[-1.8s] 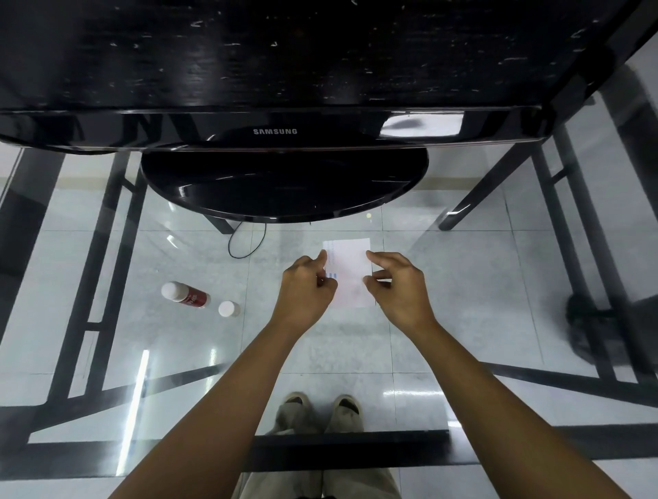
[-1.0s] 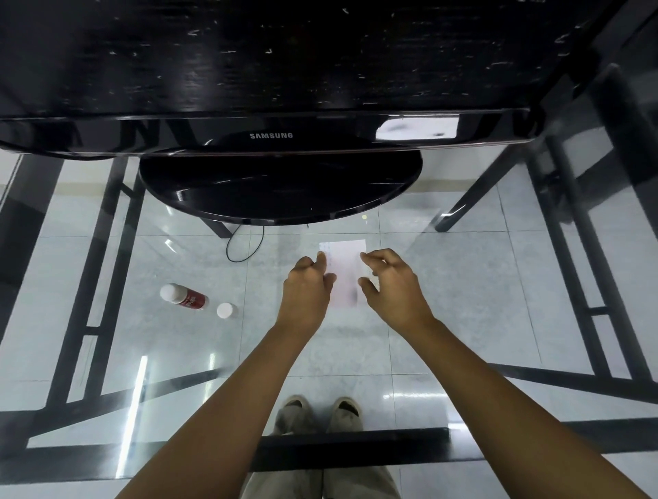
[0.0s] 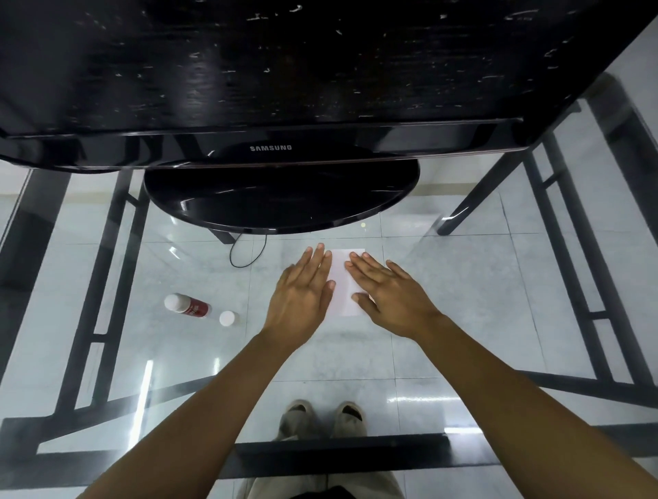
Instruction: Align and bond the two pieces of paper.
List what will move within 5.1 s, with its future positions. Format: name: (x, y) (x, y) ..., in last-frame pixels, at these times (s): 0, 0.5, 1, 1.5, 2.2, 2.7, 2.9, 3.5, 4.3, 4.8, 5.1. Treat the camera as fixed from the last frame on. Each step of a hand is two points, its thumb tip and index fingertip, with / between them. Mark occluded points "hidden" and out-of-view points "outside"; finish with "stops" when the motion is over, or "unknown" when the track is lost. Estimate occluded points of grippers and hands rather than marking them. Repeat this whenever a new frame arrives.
left hand: (332, 284)/(325, 254) (338, 321)/(324, 276) (338, 297)/(321, 257) (333, 279)/(327, 245) (330, 295)/(328, 261) (335, 293)/(330, 259) (334, 293)/(330, 258) (333, 293)/(330, 261) (333, 294)/(330, 260) (333, 292)/(330, 259) (337, 288)/(336, 255)
right hand: (355, 292)/(348, 259) (355, 292)/(351, 257) (355, 293)/(353, 256) (355, 292)/(353, 257) (357, 292)/(352, 258) (363, 298)/(362, 261) (357, 326)/(352, 291) (360, 305)/(353, 268) (360, 279)/(359, 244) (360, 285)/(361, 250) (359, 285)/(361, 250)

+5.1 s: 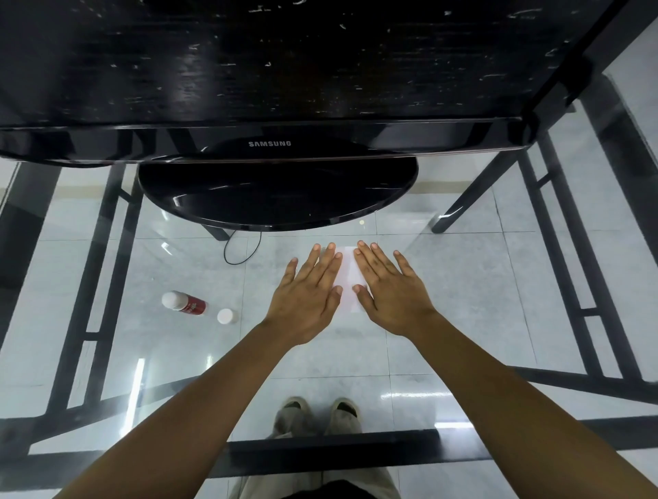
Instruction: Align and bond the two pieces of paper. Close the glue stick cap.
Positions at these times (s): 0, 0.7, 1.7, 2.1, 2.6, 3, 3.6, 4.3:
white paper slip: (342, 280) (342, 280) (342, 280) (342, 279) (321, 283) (316, 284) (310, 290) (310, 290)
left hand: (337, 286)/(335, 252) (329, 282)/(326, 247) (329, 294)/(323, 262) (331, 290)/(325, 258) (307, 294)/(303, 261) (301, 297)/(297, 265) (294, 294)/(289, 258) (176, 334)/(159, 315)
right hand: (358, 282)/(360, 247) (359, 283)/(360, 248) (358, 283)/(361, 247) (361, 288)/(360, 256) (339, 294)/(336, 262) (333, 295)/(332, 264) (328, 300)/(328, 264) (250, 318)/(256, 276)

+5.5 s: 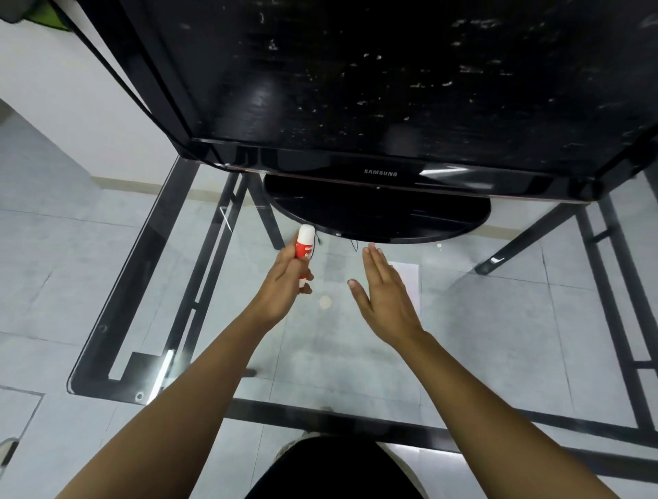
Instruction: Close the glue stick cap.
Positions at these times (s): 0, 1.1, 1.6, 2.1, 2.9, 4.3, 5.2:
red and white glue stick: (304, 245) (426, 214) (430, 214) (434, 220) (434, 228) (438, 264) (417, 271)
white glue stick cap: (325, 301) (325, 301) (325, 301) (325, 301) (325, 301) (325, 301) (363, 252)
left hand: (306, 253)/(312, 239) (406, 247)/(406, 240) (397, 238)/(403, 247) (399, 235)/(408, 258) (406, 245)/(408, 255) (329, 257)/(335, 256) (366, 253)/(364, 244)
right hand: (353, 276)/(365, 245) (435, 206)/(419, 206) (440, 205)/(420, 206) (444, 209)/(427, 210) (448, 217)/(434, 218) (433, 250)/(432, 243) (408, 281)/(411, 255)

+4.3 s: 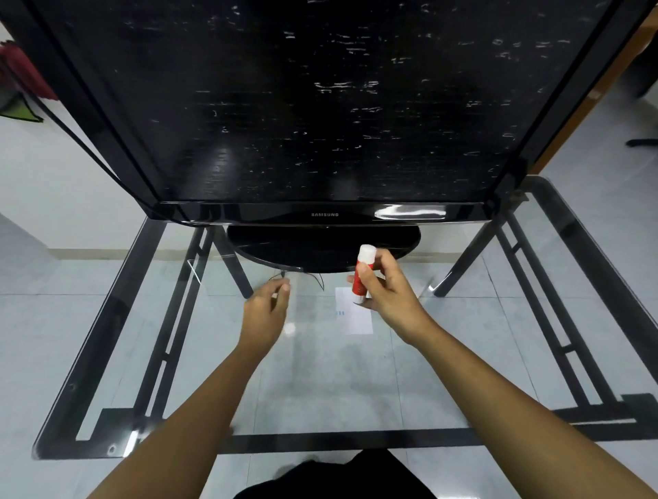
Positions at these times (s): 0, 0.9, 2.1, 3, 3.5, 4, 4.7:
red and white glue stick: (363, 274) (355, 285) (347, 284) (338, 283) (333, 280) (325, 281) (315, 293)
white glue stick cap: (290, 329) (311, 275) (321, 268) (321, 263) (314, 261) (305, 265) (313, 283)
left hand: (285, 284)/(291, 283) (314, 277)/(312, 269) (326, 269)/(326, 255) (322, 266)/(329, 251) (314, 256)/(322, 249) (311, 270)/(311, 253) (316, 291)/(313, 279)
right hand: (357, 263)/(356, 258) (349, 294)/(349, 273) (343, 295)/(345, 273) (334, 295)/(333, 287) (329, 288)/(331, 273) (320, 296)/(332, 270) (369, 336)/(386, 314)

